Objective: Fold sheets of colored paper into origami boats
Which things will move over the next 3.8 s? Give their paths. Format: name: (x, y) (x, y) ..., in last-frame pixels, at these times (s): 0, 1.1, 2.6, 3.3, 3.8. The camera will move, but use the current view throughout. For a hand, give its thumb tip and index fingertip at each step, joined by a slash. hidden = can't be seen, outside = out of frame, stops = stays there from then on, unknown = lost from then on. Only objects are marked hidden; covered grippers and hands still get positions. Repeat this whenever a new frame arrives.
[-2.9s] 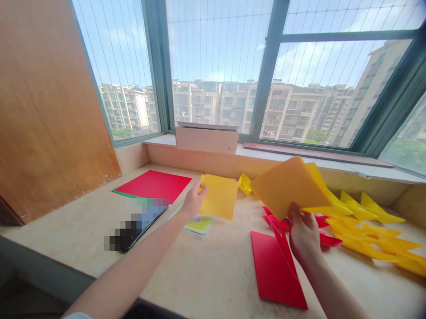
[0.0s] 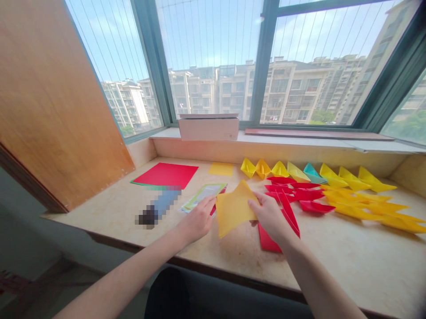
stack of yellow paper sheets: (236, 208) (233, 204) (233, 234) stops
left hand: (208, 216)/(221, 200) (211, 213)/(222, 195) (217, 214)/(220, 205) (214, 213)/(218, 204) (210, 207)/(216, 205)
right hand: (248, 203)/(242, 194) (246, 206)/(248, 192) (215, 206)/(213, 207) (220, 205)/(219, 204) (220, 208)/(223, 213)

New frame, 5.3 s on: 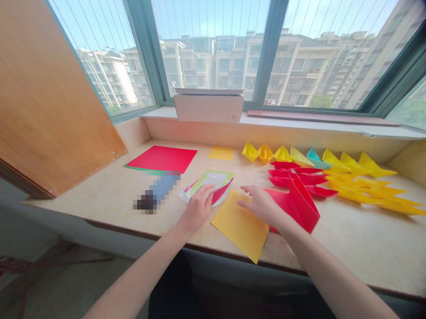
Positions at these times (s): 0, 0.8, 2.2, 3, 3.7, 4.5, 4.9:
stack of yellow paper sheets: (241, 225) (242, 228) (241, 203) (236, 192) (234, 194) (234, 184) (235, 179)
left hand: (211, 195)/(219, 190) (206, 191)/(213, 185) (209, 191)/(216, 185) (214, 194)/(220, 188) (212, 192)/(219, 188) (211, 192)/(215, 177) (198, 182)/(190, 167)
right hand: (240, 203)/(240, 190) (268, 249)/(250, 242) (247, 188)/(243, 186) (244, 181)/(239, 178) (243, 195)/(240, 181) (233, 185)/(230, 176) (236, 182)/(235, 171)

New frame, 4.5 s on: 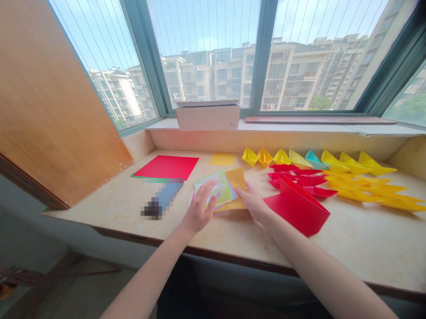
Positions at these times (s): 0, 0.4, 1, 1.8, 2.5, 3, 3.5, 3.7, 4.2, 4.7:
stack of yellow paper sheets: (234, 188) (235, 183) (245, 186) hidden hidden hidden hidden hidden hidden hidden
green origami paper pack: (213, 190) (211, 188) (219, 189) (218, 190) (208, 173) (184, 165) stops
folded red paper sheet: (298, 207) (298, 207) (298, 207) (298, 207) (298, 207) (298, 207) (290, 208) (286, 211) (259, 184) (267, 209)
left hand: (213, 196)/(216, 182) (200, 187)/(192, 174) (206, 182)/(206, 179) (210, 182)/(211, 180) (200, 177)/(198, 174) (183, 150)/(181, 144) (254, 182)/(256, 176) (271, 190)/(271, 182) (248, 173)/(252, 175) (266, 193)/(272, 195)
right hand: (233, 188)/(231, 180) (236, 186)/(234, 175) (255, 175)/(246, 164) (238, 184)/(235, 172) (236, 189)/(233, 183) (235, 203)/(226, 199) (317, 214)/(316, 206) (313, 197)/(306, 198) (272, 183)/(274, 179) (276, 191)/(272, 186)

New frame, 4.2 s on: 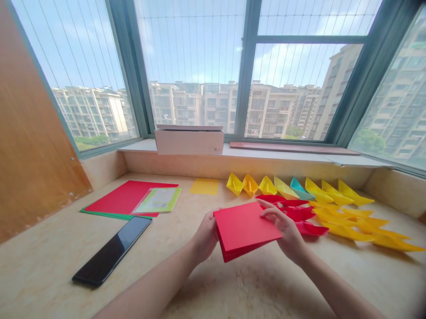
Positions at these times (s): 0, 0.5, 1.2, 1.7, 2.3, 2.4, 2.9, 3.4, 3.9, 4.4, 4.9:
folded red paper sheet: (245, 229) (256, 273) (253, 253) (258, 273) (254, 268) (254, 260) (251, 262) (251, 261) (251, 263) (262, 260) (267, 243)
left hand: (232, 214)/(237, 215) (254, 244)/(261, 243) (240, 223)/(243, 233) (249, 233)/(246, 240) (249, 235)/(244, 236) (253, 239)/(248, 232) (244, 231)/(246, 244) (242, 232)/(241, 243) (236, 233)/(234, 261) (253, 243)/(259, 251) (268, 260)/(268, 271)
right hand: (260, 226)/(262, 219) (267, 240)/(261, 231) (264, 230)/(264, 244) (266, 235)/(276, 256) (265, 235)/(262, 248) (267, 231)/(266, 246) (267, 233)/(267, 252) (267, 237)/(269, 255) (268, 236)/(272, 257) (279, 228)/(278, 246) (292, 216)/(279, 230)

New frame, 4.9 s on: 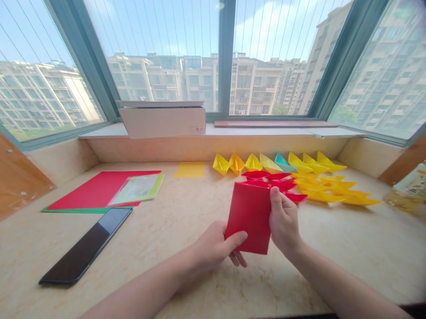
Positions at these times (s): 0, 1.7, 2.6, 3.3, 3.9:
folded red paper sheet: (250, 218) (228, 214) (230, 209) (229, 225) (227, 226)
right hand: (273, 189)/(262, 204) (237, 231)/(230, 225) (247, 204)/(244, 196) (243, 216)/(238, 199) (242, 215)/(238, 203)

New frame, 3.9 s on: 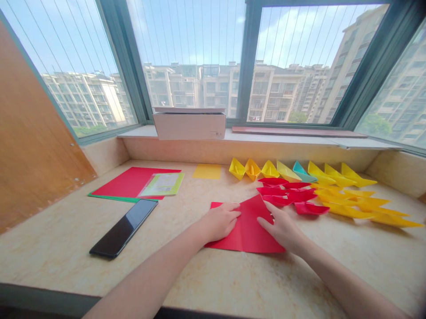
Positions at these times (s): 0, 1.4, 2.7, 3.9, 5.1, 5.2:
folded red paper sheet: (244, 228) (244, 239) (256, 255) (253, 256) (249, 257) (249, 258)
left hand: (237, 220)/(244, 216) (239, 206)/(241, 209) (249, 213)/(248, 228) (250, 222)/(240, 232) (252, 228)/(252, 238) (253, 230)/(255, 237)
right hand: (259, 218)/(255, 207) (266, 211)/(256, 203) (274, 222)/(261, 222) (261, 219)/(262, 220) (265, 211)/(267, 218) (265, 210)/(267, 218)

